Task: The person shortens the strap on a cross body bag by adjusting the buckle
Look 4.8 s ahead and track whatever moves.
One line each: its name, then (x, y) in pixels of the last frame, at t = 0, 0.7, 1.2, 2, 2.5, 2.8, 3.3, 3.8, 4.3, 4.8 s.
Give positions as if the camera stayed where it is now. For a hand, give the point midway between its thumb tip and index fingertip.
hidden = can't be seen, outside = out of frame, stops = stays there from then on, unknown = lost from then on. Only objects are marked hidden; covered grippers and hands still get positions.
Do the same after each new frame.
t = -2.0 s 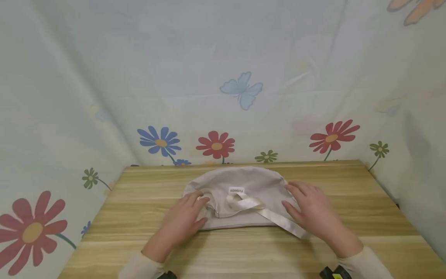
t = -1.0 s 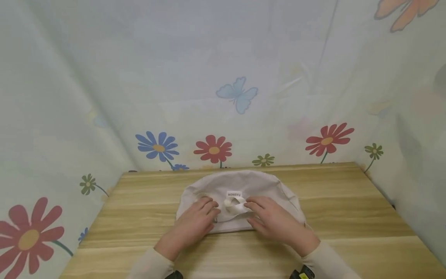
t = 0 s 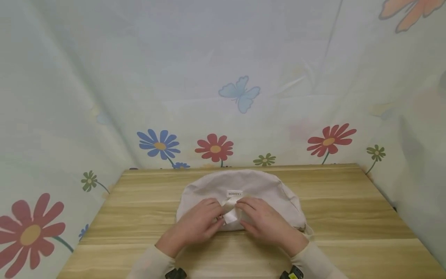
left hand: (221, 216) (225, 213) (220, 208) (220, 202) (222, 204) (223, 205) (222, 207) (214, 204) (213, 204) (220, 208)

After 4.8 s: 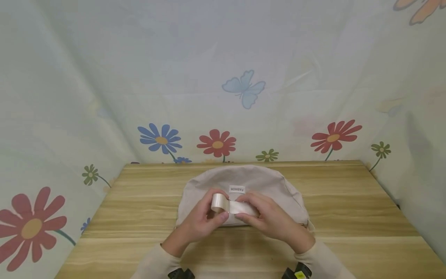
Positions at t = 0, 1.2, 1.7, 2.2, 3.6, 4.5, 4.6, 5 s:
left hand: (223, 204) (220, 204) (224, 208) (223, 210) (229, 214) stops

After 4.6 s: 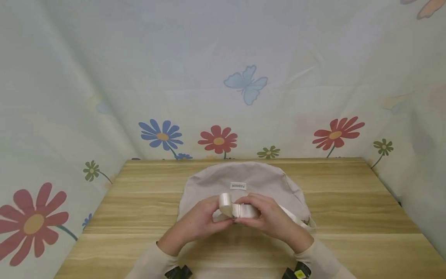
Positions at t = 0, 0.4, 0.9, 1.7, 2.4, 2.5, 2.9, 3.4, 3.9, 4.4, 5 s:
left hand: (230, 212) (229, 212) (227, 213) (224, 214) (211, 215) (209, 215) (203, 216) (195, 217) (189, 219) (202, 215) (237, 214)
right hand: (231, 211) (231, 211) (233, 213) (234, 213) (239, 211) stops

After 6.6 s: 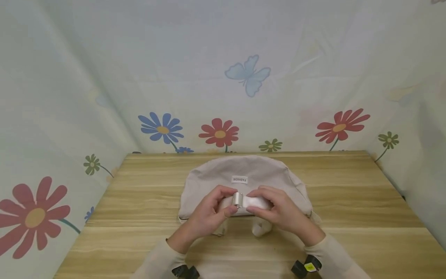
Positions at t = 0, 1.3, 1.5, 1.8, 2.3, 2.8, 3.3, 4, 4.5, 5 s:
left hand: (234, 199) (225, 195) (227, 196) (232, 199) (233, 201) (224, 197) (225, 197) (230, 204) (233, 208) (235, 208)
right hand: (242, 203) (249, 202) (247, 202) (242, 203) (244, 204) (255, 202) (251, 202) (242, 206) (238, 207) (238, 208)

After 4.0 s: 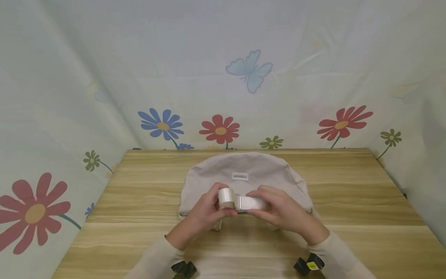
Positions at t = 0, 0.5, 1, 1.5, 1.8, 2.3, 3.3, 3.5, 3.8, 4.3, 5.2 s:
left hand: (231, 202) (233, 205) (236, 205) (235, 207) (235, 207) (233, 207) (202, 206) (194, 207) (194, 208) (230, 206) (233, 203)

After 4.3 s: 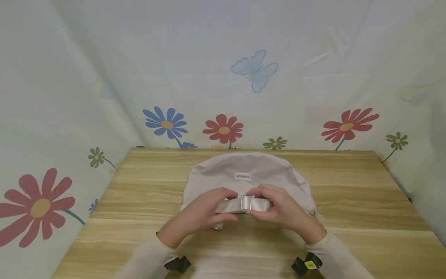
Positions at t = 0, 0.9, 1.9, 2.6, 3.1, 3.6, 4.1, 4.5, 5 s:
left hand: (233, 206) (235, 203) (232, 200) (230, 196) (233, 200) (229, 198) (227, 196) (229, 199) (233, 201)
right hand: (243, 203) (245, 204) (252, 202) (245, 203) (242, 204) (247, 203) (251, 201) (247, 203) (241, 204)

